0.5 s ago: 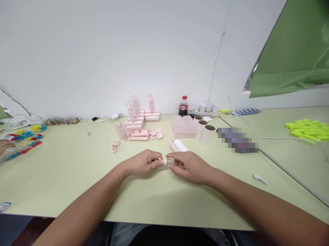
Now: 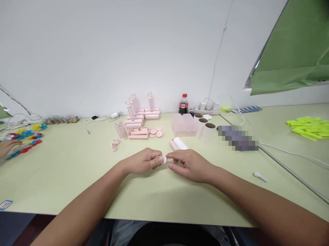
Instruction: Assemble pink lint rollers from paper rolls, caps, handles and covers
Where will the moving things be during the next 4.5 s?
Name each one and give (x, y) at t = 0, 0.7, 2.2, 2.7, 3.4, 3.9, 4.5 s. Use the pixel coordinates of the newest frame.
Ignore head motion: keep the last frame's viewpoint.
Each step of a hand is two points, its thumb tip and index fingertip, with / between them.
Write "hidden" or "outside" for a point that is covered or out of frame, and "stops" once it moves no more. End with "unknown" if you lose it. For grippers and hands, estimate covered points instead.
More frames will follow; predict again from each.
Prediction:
left hand: (165, 159)/(156, 168) (166, 161)/(155, 167) (166, 160)/(156, 166) (166, 160)/(155, 167) (167, 158)/(157, 168) (169, 156)/(158, 166) (168, 153)/(158, 165)

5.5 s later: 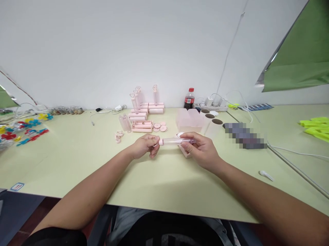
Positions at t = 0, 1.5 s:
clear tube handle with pink end cap: (176, 141) (167, 147)
left hand: (162, 138)/(155, 149) (171, 151)/(169, 147)
right hand: (181, 143)/(179, 138) (185, 140)/(183, 130)

